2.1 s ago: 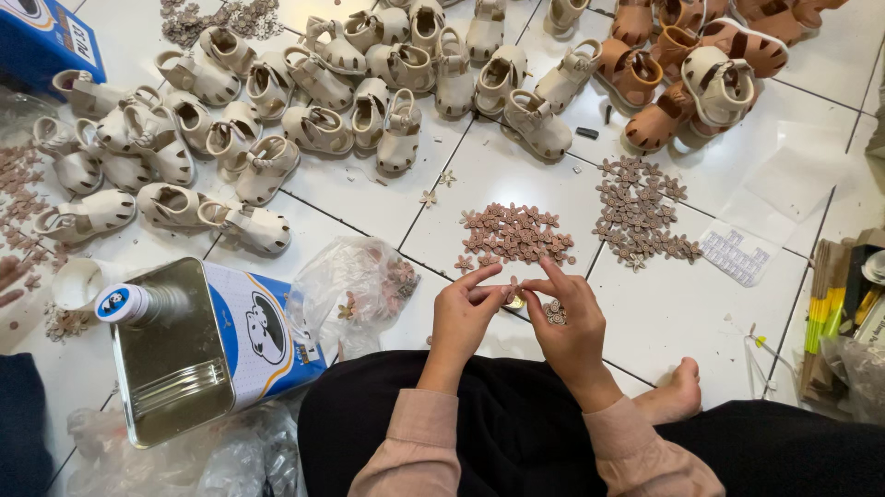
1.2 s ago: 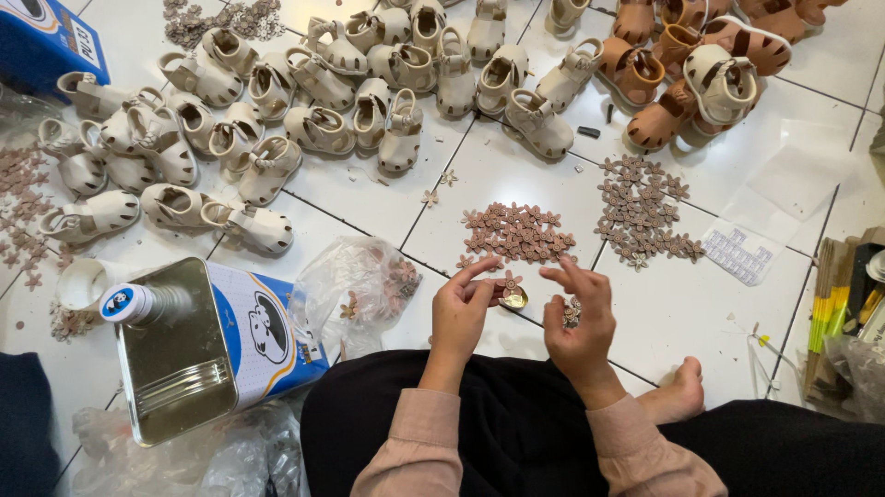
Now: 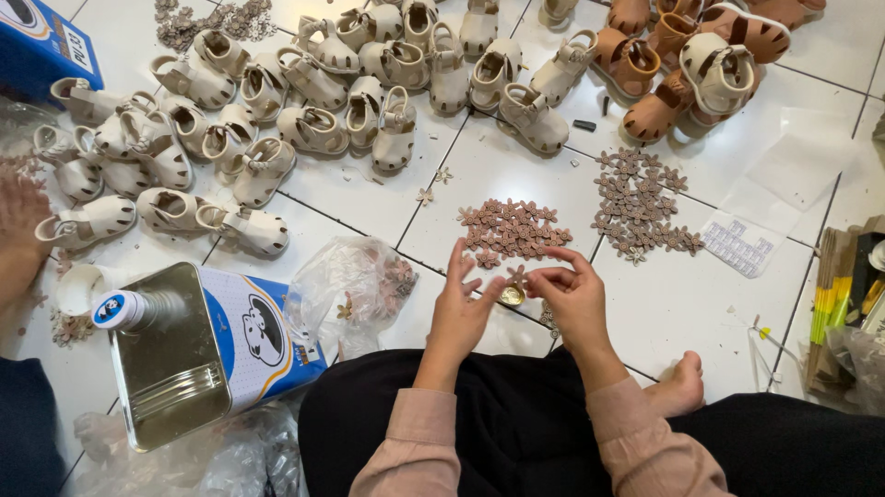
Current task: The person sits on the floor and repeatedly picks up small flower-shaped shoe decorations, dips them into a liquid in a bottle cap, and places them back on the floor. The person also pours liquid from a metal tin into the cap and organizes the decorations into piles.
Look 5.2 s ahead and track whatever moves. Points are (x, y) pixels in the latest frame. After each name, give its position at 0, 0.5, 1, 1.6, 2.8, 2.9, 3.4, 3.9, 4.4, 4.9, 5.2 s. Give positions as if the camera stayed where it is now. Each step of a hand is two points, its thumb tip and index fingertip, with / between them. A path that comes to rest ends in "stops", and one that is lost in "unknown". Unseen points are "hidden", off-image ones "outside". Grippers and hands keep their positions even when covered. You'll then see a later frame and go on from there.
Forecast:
pink flower decoration: hidden hidden hidden hidden (496, 290) (497, 290) (488, 285) (504, 275) stops
left hand: (503, 279)/(460, 241) (453, 264)/(459, 270) (474, 268)/(478, 271) (458, 291)/(451, 291) (499, 272)/(501, 270) (499, 272)/(501, 270) (487, 268)/(489, 264) (494, 278)/(488, 259) (498, 276)/(490, 251) stops
right hand: (532, 276)/(544, 251) (569, 278)/(561, 260) (584, 288)/(585, 253) (556, 284)/(556, 252) (502, 305)/(499, 289) (500, 306)/(499, 291) (510, 309)/(520, 281) (529, 310)/(523, 275) (514, 312)/(509, 278) (528, 305)/(523, 272) (524, 308)/(506, 282)

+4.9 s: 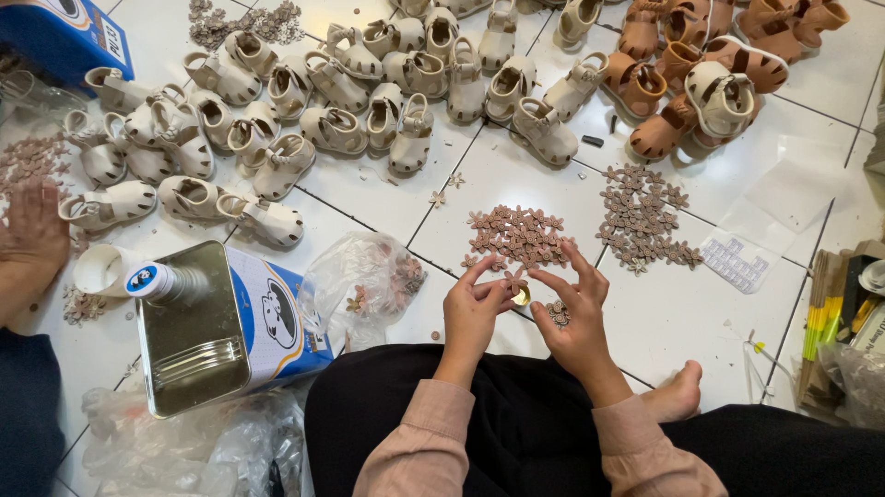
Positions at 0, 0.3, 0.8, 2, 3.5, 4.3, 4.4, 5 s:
right hand: (532, 308)/(529, 275) (527, 312)/(512, 284) (529, 313)/(516, 285) (539, 310)/(517, 285) (584, 293)/(587, 258) (536, 290)/(552, 262) (534, 291)/(549, 264) (531, 297)/(534, 268)

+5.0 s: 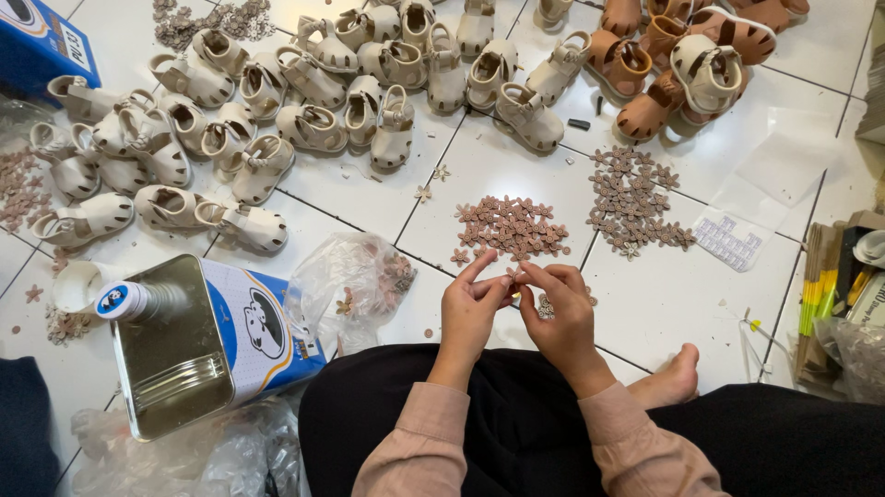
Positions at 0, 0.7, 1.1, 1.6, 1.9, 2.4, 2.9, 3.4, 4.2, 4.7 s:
pink flower decoration: (514, 276) (509, 278) (508, 279) (524, 294) hidden hidden hidden hidden hidden hidden
pink flower decoration: hidden hidden hidden hidden hidden hidden (461, 283) (467, 275) (487, 280) (486, 279)
left hand: (506, 279)/(496, 252) (506, 277)/(485, 250) (496, 272)/(483, 245) (521, 297)/(500, 256) (472, 271)/(458, 248) (461, 283)/(453, 277) (462, 284)/(454, 282) (470, 278)/(461, 274) (496, 268)/(488, 265) (494, 270)/(489, 269)
right hand: (523, 288)/(524, 260) (580, 272)/(579, 245) (563, 273)/(558, 247) (531, 285)/(537, 258) (557, 264)/(567, 249) (551, 279)/(557, 264) (515, 302)/(513, 283) (509, 300)/(513, 288) (502, 300)/(506, 293) (497, 305)/(496, 295)

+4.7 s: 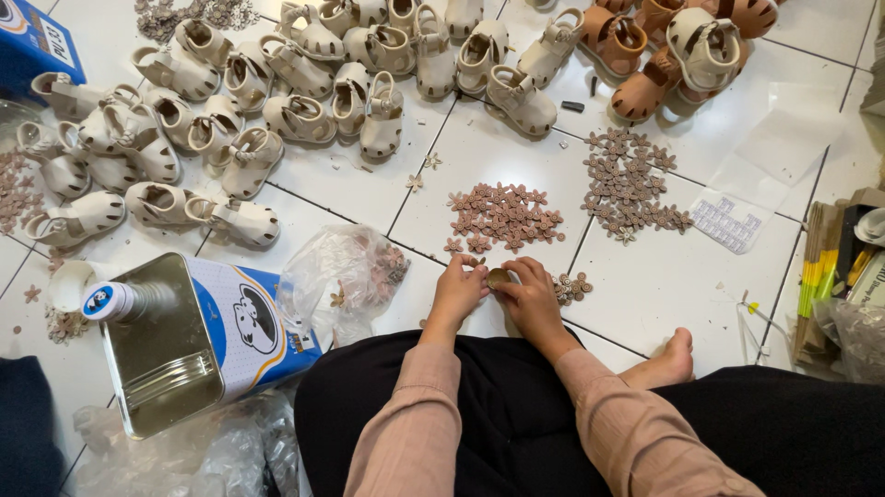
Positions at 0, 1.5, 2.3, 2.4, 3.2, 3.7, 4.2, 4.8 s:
pink flower decoration: (483, 268) (502, 256) (502, 262) (498, 261) (505, 263) (501, 257) (483, 253) (491, 260)
left hand: (490, 259)/(485, 257) (492, 260)/(494, 246) (490, 259)/(497, 254) (488, 260)/(494, 256) (499, 264)/(493, 237) (496, 262)/(489, 235) (480, 256)/(475, 241) (492, 256)/(485, 241)
right hand: (494, 293)/(493, 283) (525, 287)/(514, 267) (536, 277)/(531, 260) (540, 277)/(533, 259) (532, 284)/(514, 264) (534, 286)/(505, 257) (509, 292)/(508, 271) (495, 296)/(490, 280)

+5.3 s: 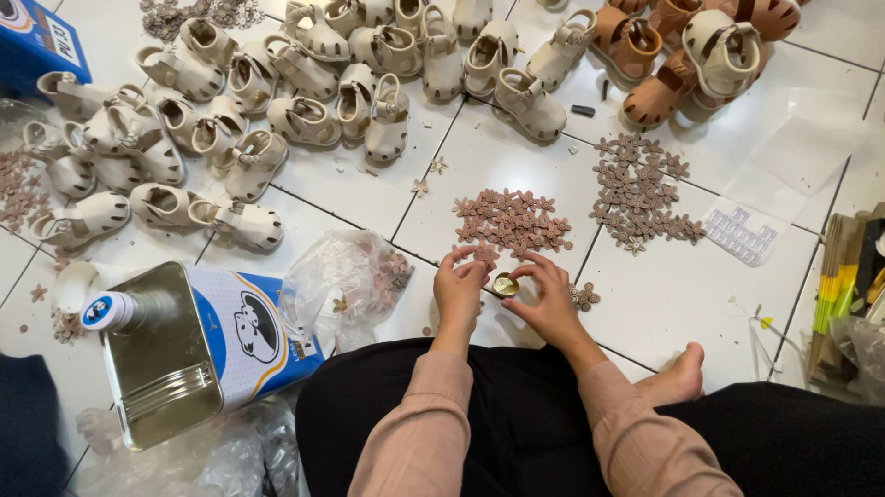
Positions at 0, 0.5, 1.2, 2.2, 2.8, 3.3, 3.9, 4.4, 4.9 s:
pink flower decoration: (485, 257) (501, 260) (505, 263) (502, 264) (505, 264) (504, 266) (506, 266) (510, 269) (517, 268)
left hand: (484, 258)/(473, 241) (496, 263)/(485, 243) (498, 266)/(490, 244) (497, 267)/(490, 245) (497, 268)/(489, 247) (499, 269)/(491, 246) (496, 271)/(489, 253) (499, 271)/(492, 252) (506, 272)/(499, 250)
right hand: (503, 306)/(511, 277) (522, 300)/(514, 261) (530, 290)/(517, 265) (533, 297)/(504, 271) (539, 297)/(517, 267) (534, 296)/(508, 267) (541, 293)/(508, 272) (591, 275)/(588, 248) (559, 286)/(550, 253)

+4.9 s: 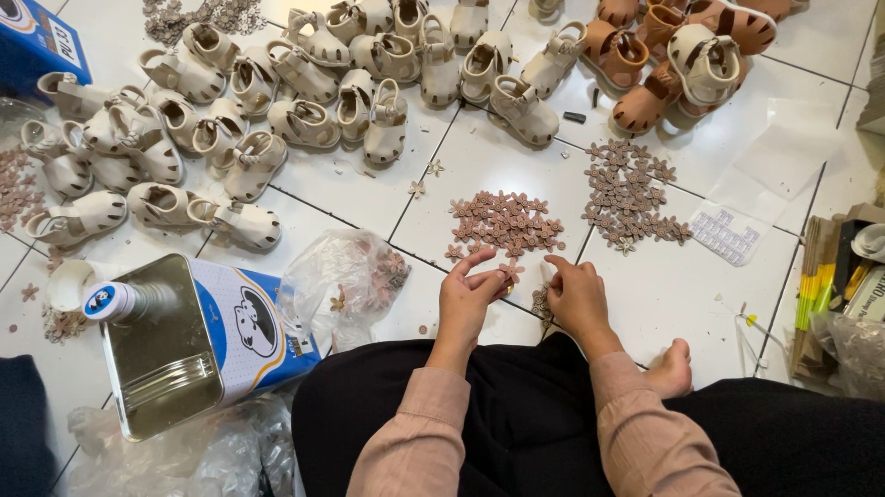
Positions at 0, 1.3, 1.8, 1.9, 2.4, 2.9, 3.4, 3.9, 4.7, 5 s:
left hand: (500, 273)/(494, 252) (503, 275)/(495, 256) (505, 274)/(496, 255) (505, 274)/(497, 254) (494, 270)/(493, 253) (503, 273)/(488, 250) (513, 282)/(504, 269) (485, 267)/(463, 248) (353, 289)/(377, 244) (434, 299)/(456, 266)
right hand: (552, 289)/(544, 255) (539, 273)/(552, 239) (518, 278)/(529, 252) (518, 279)/(527, 253) (552, 280)/(549, 248) (566, 277)/(557, 248) (526, 276)/(524, 252) (545, 250)/(556, 233) (412, 399)/(415, 326) (452, 300)/(452, 258)

